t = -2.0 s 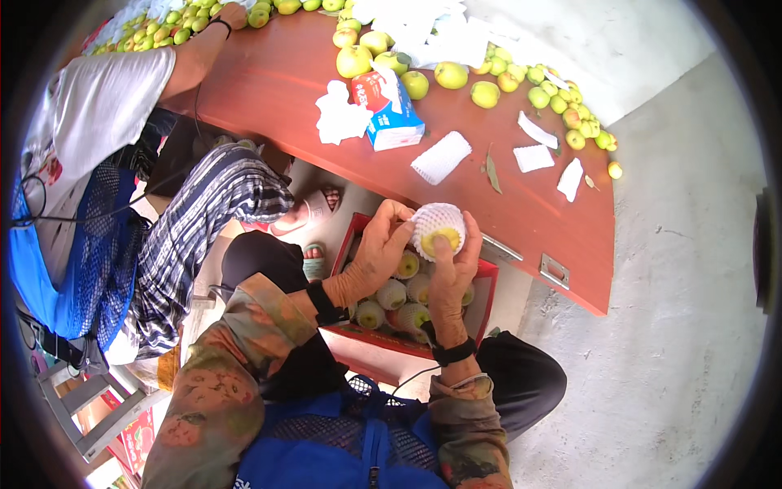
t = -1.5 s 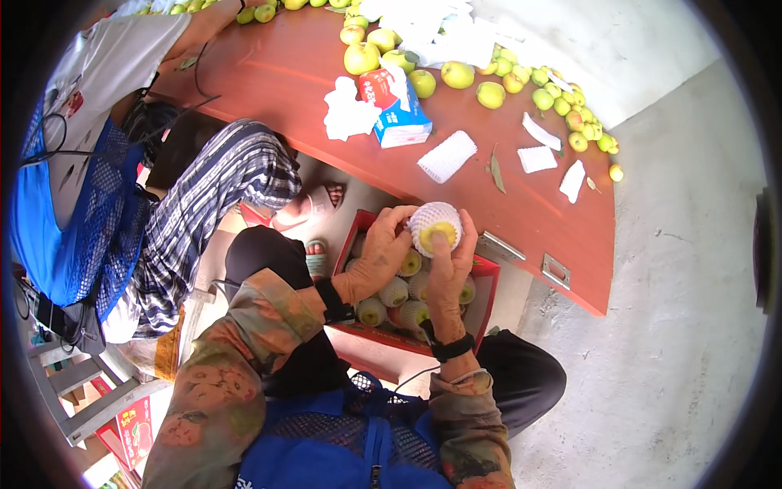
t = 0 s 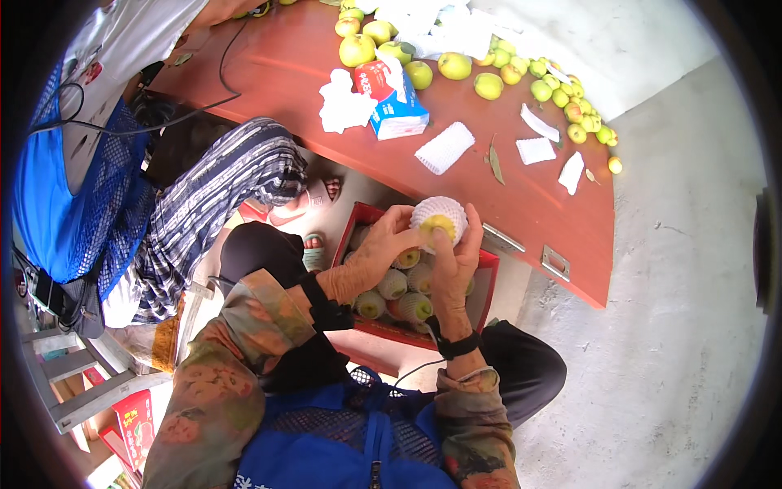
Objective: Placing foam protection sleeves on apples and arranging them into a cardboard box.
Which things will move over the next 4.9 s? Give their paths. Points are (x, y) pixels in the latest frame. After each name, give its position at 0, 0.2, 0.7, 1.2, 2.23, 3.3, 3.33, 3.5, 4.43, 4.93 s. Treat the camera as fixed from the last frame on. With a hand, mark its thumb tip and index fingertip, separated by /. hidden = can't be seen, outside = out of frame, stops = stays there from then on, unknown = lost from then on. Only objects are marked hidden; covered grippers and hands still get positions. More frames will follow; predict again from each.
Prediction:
yellow-green apple in white foam net: (439, 222) (434, 223) (421, 214) (408, 212) (369, 284) hidden hidden hidden hidden hidden
left hand: (422, 233)/(421, 214) (425, 225)/(415, 208) (422, 211)/(409, 196) (411, 210)/(407, 193) (404, 185)/(393, 171) (405, 190)/(410, 185) (406, 190)/(411, 185) (406, 188)/(412, 184) (418, 201)/(425, 197) (444, 183)/(444, 176)
right hand: (442, 227)/(466, 204) (443, 226)/(460, 204) (433, 215)/(433, 195) (407, 228)/(425, 190) (371, 297)/(371, 261) (344, 290)/(343, 274) (344, 290)/(343, 274) (343, 288)/(343, 274) (352, 279)/(349, 275) (396, 255)/(402, 236)

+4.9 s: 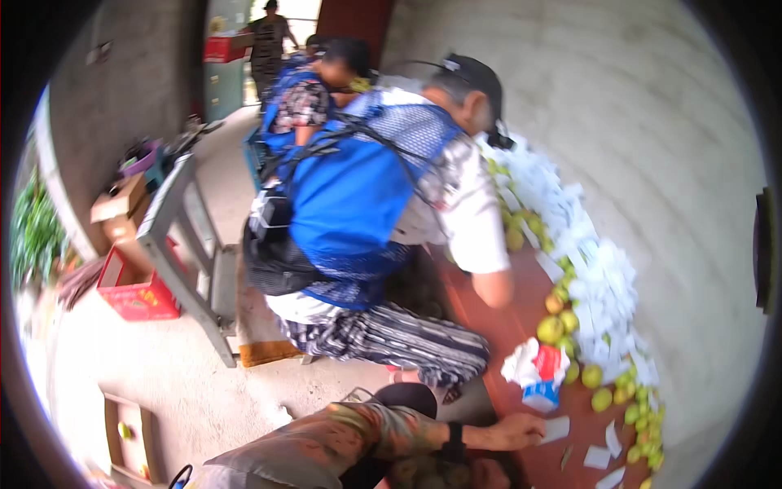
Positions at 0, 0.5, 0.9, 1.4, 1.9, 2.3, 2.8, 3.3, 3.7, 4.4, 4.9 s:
white foam net sleeve: (552, 429) (552, 422) (552, 417) (563, 442) (560, 447) (555, 443) (551, 444) (542, 452) (541, 453) (529, 445) (530, 435)
green apple: (569, 372) (569, 372) (569, 372) (569, 372) (569, 372) (569, 372) (569, 372) (569, 372) (569, 372) (569, 372) (582, 385)
left hand: (536, 436)/(538, 432) (546, 421)/(545, 422) (542, 418)/(542, 416) (555, 453)/(560, 440) (557, 451)/(557, 445) (550, 440)/(554, 430) (542, 439)/(556, 427) (536, 443)/(546, 433) (545, 446)/(542, 441) (524, 434)/(522, 427) (545, 436)/(545, 430)
right hand: (472, 461)/(484, 452) (536, 424)/(545, 417) (537, 427)/(540, 424) (553, 450)/(550, 450) (558, 449)/(568, 442) (556, 456)/(570, 442) (553, 460)/(565, 442) (544, 456)/(563, 439) (546, 455)/(549, 446) (563, 363)/(563, 357) (567, 363)/(566, 360)

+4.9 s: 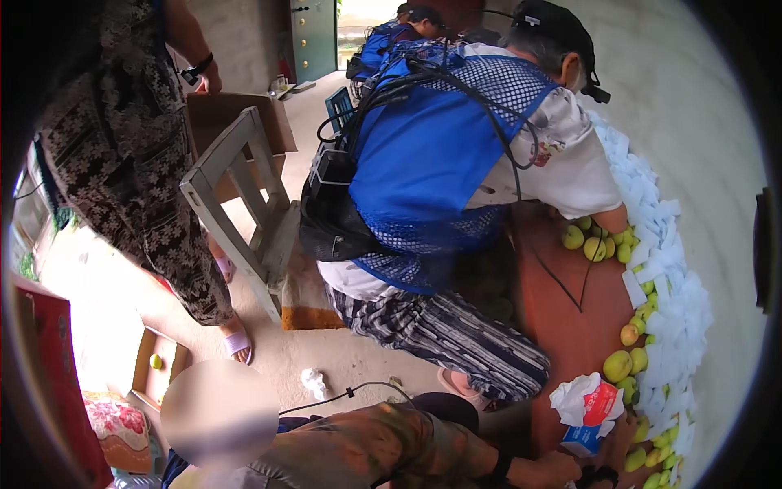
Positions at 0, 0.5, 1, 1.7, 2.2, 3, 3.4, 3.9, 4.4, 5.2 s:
white foam net sleeve: (547, 487) (553, 477) outside outside outside outside outside outside outside outside
green apple: (622, 446) (624, 476) outside outside outside outside outside outside outside outside
left hand: outside/(563, 486) (558, 467)/(559, 461) outside/(557, 482) outside outside outside outside outside outside outside
right hand: (620, 413)/(621, 409) (622, 478)/(629, 463) outside outside outside outside outside outside outside outside

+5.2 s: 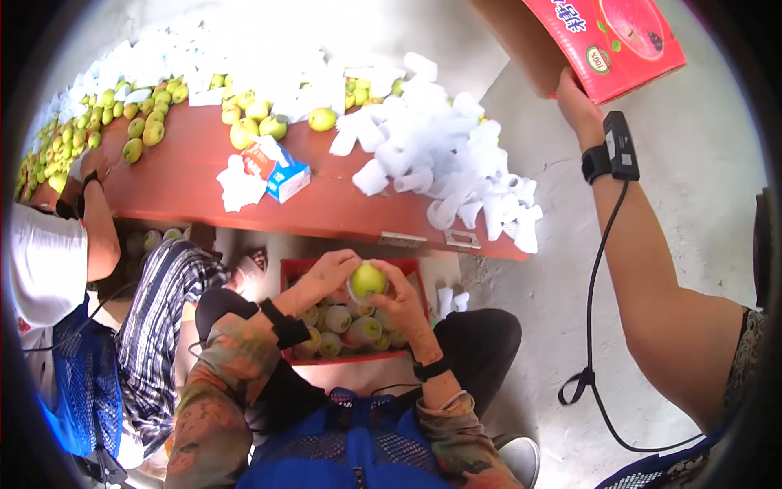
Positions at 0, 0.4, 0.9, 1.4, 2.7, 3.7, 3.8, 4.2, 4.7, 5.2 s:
white foam net sleeve: (354, 286) (355, 299) (354, 307) (357, 303) (356, 261) (353, 264) (354, 263) (352, 256) (355, 257) (340, 271)
green apple: (369, 281) (368, 292) (369, 301) (368, 297) (359, 272) (354, 272) (355, 271) (354, 267) (357, 266) (339, 278)
left hand: (362, 257)/(366, 266) (357, 271)/(365, 272) (362, 279)/(360, 282) (362, 275)/(359, 272) (359, 283)/(358, 250) (355, 279)/(355, 253) (355, 279)/(354, 254) (355, 274)/(352, 244) (360, 275)/(360, 242) (337, 289)/(337, 253)
right hand: (372, 294)/(376, 259) (371, 304)/(369, 272) (371, 313)/(367, 281) (367, 310)/(375, 271) (363, 283)/(367, 251) (358, 284)/(358, 255) (357, 282)/(360, 252) (354, 282)/(356, 248) (356, 277)/(363, 242) (340, 292)/(350, 261)

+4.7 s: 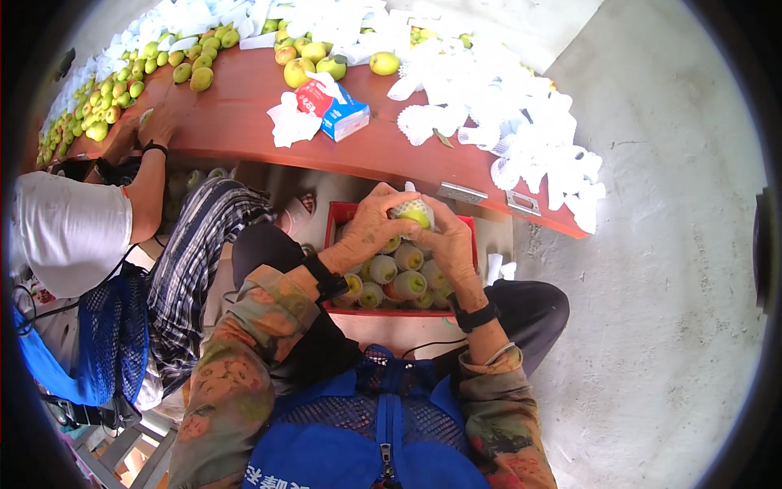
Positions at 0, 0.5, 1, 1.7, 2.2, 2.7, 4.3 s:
white foam net sleeve: (412, 208) (394, 221) (402, 235) (397, 277) (376, 293) (377, 310) (383, 304)
green apple: (413, 218) (392, 228) (401, 245) (395, 284) (375, 300) (375, 317) (388, 311)
left hand: (415, 228)/(418, 193) (388, 240)/(392, 202) (398, 263)/(391, 212) (391, 308)/(388, 257) (371, 326)/(365, 276) (372, 333)/(371, 288) (374, 279)/(378, 273)
right hand: (410, 230)/(421, 194) (391, 243)/(406, 211) (401, 260)/(417, 227) (418, 266)/(407, 247) (388, 267)/(395, 265) (394, 293)/(386, 291) (402, 325)/(375, 270)

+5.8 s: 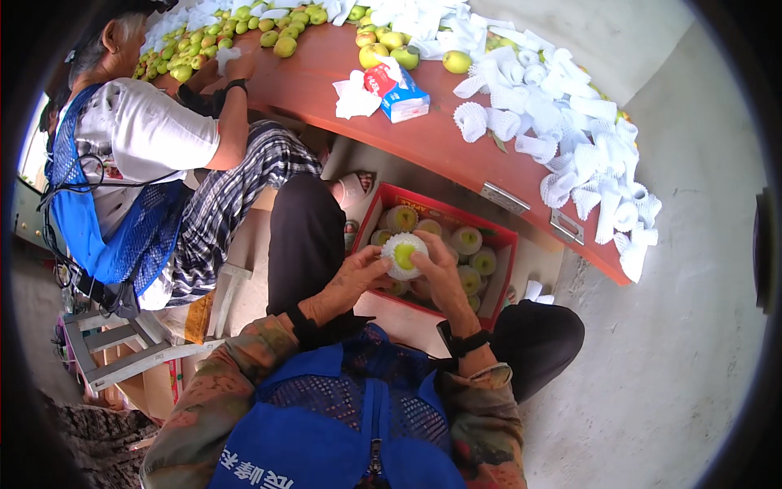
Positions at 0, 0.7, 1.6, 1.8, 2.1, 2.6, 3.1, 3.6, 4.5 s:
white foam net sleeve: (403, 256) (394, 261) (392, 268) (392, 268) (382, 266) (376, 258) (387, 250) (395, 255) (418, 251)
green apple: (404, 256) (393, 264) (392, 271) (391, 272) (381, 269) (375, 260) (385, 249) (393, 255) (421, 250)
left hand: (388, 257)/(395, 252) (391, 263)/(388, 242) (394, 274)/(390, 251) (394, 275)/(388, 251) (389, 276)/(378, 247) (385, 267)/(371, 238) (383, 246)/(380, 230) (386, 244)/(391, 238) (402, 189)/(395, 187)
right hand: (414, 251)/(414, 231) (404, 266)/(408, 238) (418, 262)/(416, 252) (419, 263)/(419, 253) (404, 272)/(403, 258) (396, 268)/(400, 259) (407, 262)/(409, 254) (398, 275)/(411, 236) (416, 264)/(427, 229)

